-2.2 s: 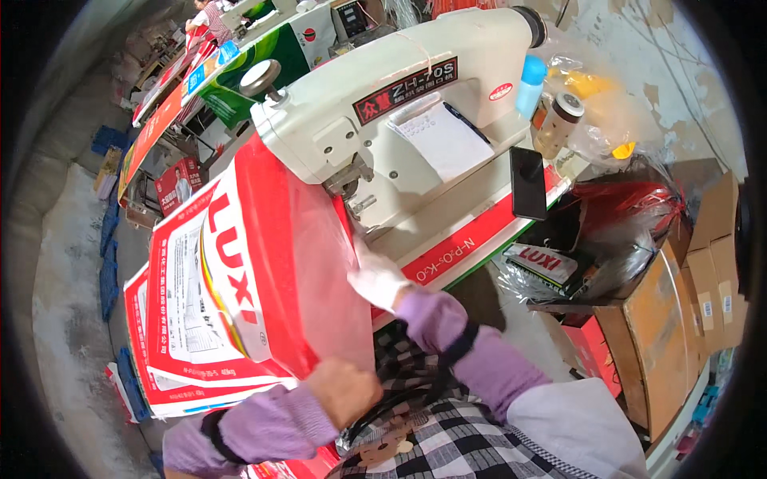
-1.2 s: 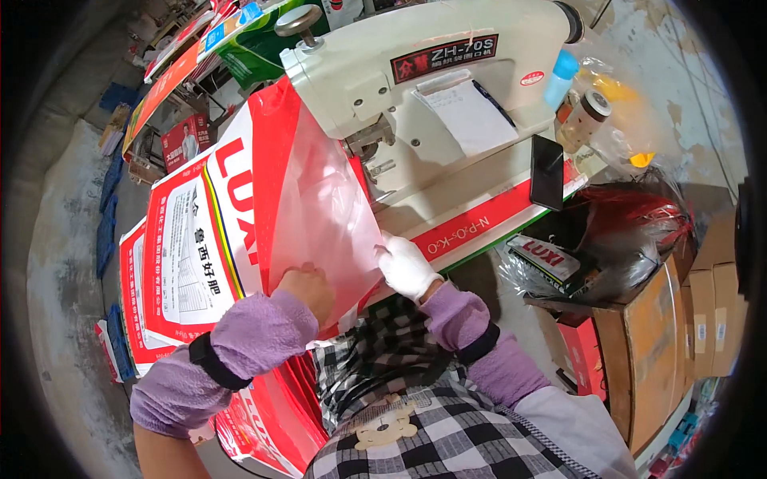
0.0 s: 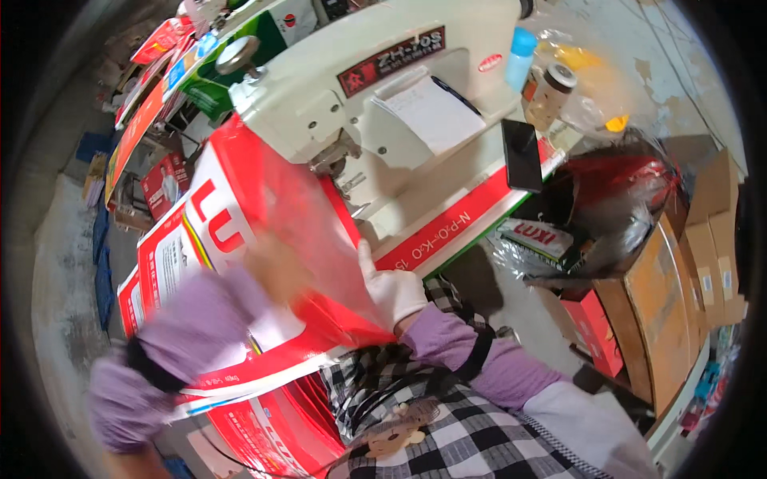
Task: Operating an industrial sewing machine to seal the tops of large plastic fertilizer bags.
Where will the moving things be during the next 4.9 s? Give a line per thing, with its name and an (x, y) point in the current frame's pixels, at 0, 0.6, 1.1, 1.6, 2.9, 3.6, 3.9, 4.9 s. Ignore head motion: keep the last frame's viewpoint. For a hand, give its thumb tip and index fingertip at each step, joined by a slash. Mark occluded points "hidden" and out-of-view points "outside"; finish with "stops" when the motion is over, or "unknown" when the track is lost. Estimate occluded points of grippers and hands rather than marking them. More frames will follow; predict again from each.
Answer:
red and white LUXI fertilizer bag: (240, 257) (217, 239) (194, 263) (154, 372) (214, 285) (195, 369) (210, 464) (220, 464)
red and white LUXI fertilizer bag: (132, 309) (132, 309) (132, 309) (132, 309) (132, 309) (132, 309) (132, 309) (155, 335)
left hand: (294, 306)/(295, 303) (81, 213)/(83, 196) (40, 312)/(39, 314) (416, 277)/(415, 242) (211, 397)/(197, 376) (263, 459)/(271, 452) outside (316, 313)/(304, 313)
right hand: (364, 284)/(360, 238) (340, 247)/(345, 239) (346, 347)/(333, 323) (372, 363)/(380, 351) (367, 331)/(374, 323) (271, 293)/(249, 250) (262, 382)/(236, 386) (358, 404)/(355, 398)

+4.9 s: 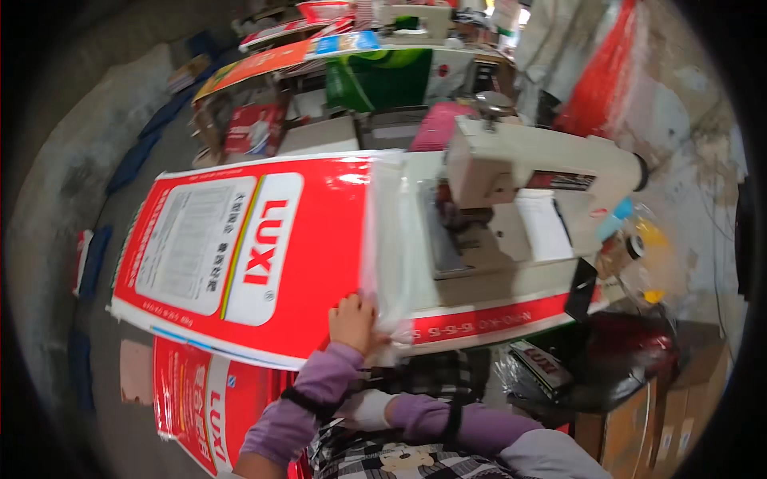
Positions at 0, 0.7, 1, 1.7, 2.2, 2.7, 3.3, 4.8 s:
red and white LUXI fertilizer bag: (252, 245) (278, 254) (274, 266) (264, 266) (247, 303) (261, 302) (443, 268) (456, 211)
left hand: (370, 327)/(362, 321) (303, 298)/(312, 302) (330, 322)/(323, 302) (279, 400)/(273, 404) (221, 439)/(221, 435) (193, 435)/(194, 425) (398, 195)/(412, 197) (394, 290)/(390, 286)
right hand: (347, 423)/(344, 416) (371, 307)/(382, 298) (323, 322)/(326, 317) (303, 362)/(307, 357) (403, 260)/(415, 244) (355, 262)/(354, 256) (486, 391)/(486, 375) (451, 336)/(447, 319)

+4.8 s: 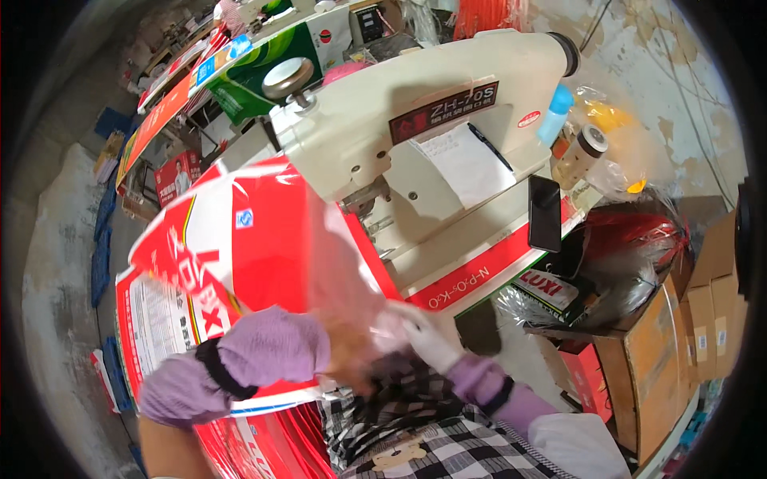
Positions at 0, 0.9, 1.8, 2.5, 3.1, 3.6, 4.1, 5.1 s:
red and white LUXI fertilizer bag: (258, 251) (257, 302) (217, 295) (251, 264) (200, 234) (209, 308) (233, 340) (230, 253)
left hand: (322, 302)/(319, 298) (397, 373)/(395, 367) (355, 376)/(348, 357) (359, 384)/(360, 365) (100, 224)/(103, 214) (221, 393)/(222, 384) (299, 269)/(294, 252) (224, 362)/(218, 333)
right hand: (405, 320)/(393, 304) (368, 354)/(366, 328) (354, 257)/(353, 226) (367, 281)/(361, 247) (335, 305)/(337, 291) (353, 380)/(337, 362) (375, 396)/(372, 391) (331, 345)/(339, 338)

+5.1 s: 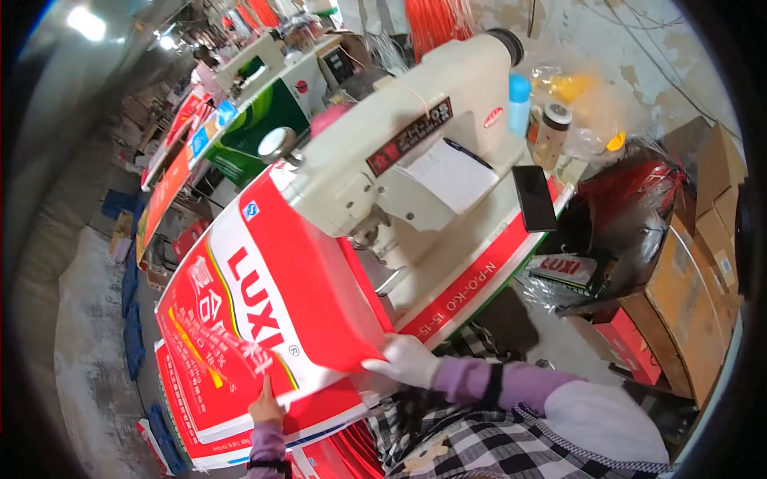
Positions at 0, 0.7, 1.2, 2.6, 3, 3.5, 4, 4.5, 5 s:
red and white LUXI fertilizer bag: (264, 299) (234, 433) (223, 457) (210, 476) (248, 365) (302, 366) (294, 369) (285, 323) (219, 330)
left hand: (272, 402)/(263, 376) outside outside outside (140, 275)/(143, 260) (339, 273)/(328, 235) (351, 288)/(356, 251) (350, 307)/(364, 269) (231, 312)/(218, 284)
right hand: (367, 362)/(373, 355) (310, 316)/(288, 321) (292, 313)/(279, 322) (220, 356)/(194, 364) (355, 372)/(341, 378) (414, 345)/(407, 316) (442, 356)/(432, 330) (414, 343)/(405, 321) (310, 332)/(318, 343)

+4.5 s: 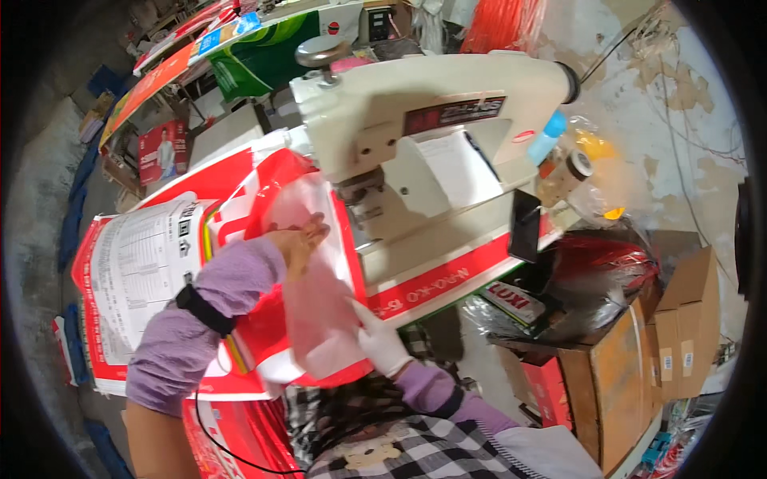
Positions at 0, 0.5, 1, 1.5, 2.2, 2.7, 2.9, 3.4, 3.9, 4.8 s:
red and white LUXI fertilizer bag: (228, 269) (130, 264) (78, 367) (124, 464) outside (178, 475) outside stops
red and white LUXI fertilizer bag: (210, 186) (210, 186) (210, 186) (210, 186) (210, 186) (210, 186) (210, 186) (166, 295) (142, 302) (143, 305)
left hand: (294, 266)/(321, 230) (164, 236)/(159, 200) unknown
right hand: (353, 324)/(348, 298) (246, 283)/(250, 297) (94, 372)/(71, 368) (281, 412)/(254, 420) (227, 406)/(211, 403) (265, 376)/(253, 364) (281, 404)/(273, 390) (338, 334)/(334, 323) (275, 322)/(279, 318) (247, 359)/(253, 342)

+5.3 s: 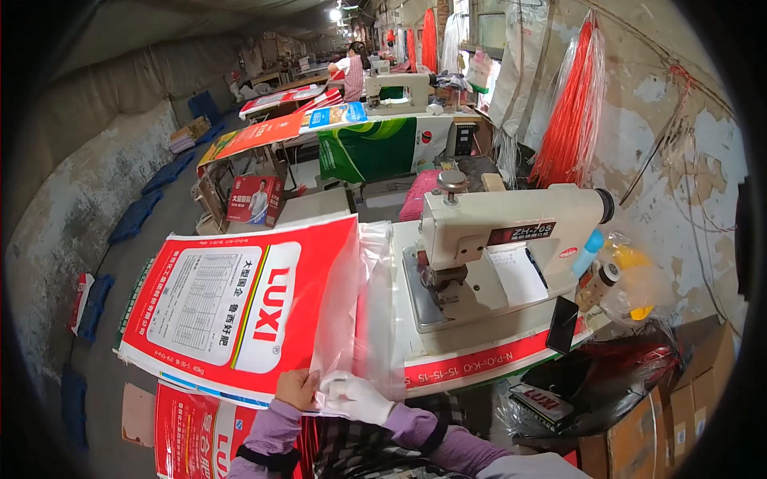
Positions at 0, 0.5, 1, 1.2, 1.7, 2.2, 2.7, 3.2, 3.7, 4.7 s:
red and white LUXI fertilizer bag: (246, 305) (238, 309) (241, 360) (242, 358) (234, 369) (257, 346) (342, 352) (338, 288) (303, 305) (316, 318)
left hand: (314, 377)/(312, 385) (306, 396)/(299, 397) outside/(238, 475) outside/(229, 472) outside (225, 241)/(231, 231) (400, 284)/(409, 286) (428, 384)/(431, 373) (379, 403)/(385, 410) (398, 418)/(402, 407)
right hand: (325, 404)/(328, 400) (324, 395)/(329, 394) (356, 324)/(364, 312) (385, 321)/(406, 301) (371, 324)/(370, 316) (378, 406)/(379, 386) (465, 439)/(464, 422) (435, 388)/(437, 372) (403, 351)/(395, 338) (413, 428)/(430, 389)

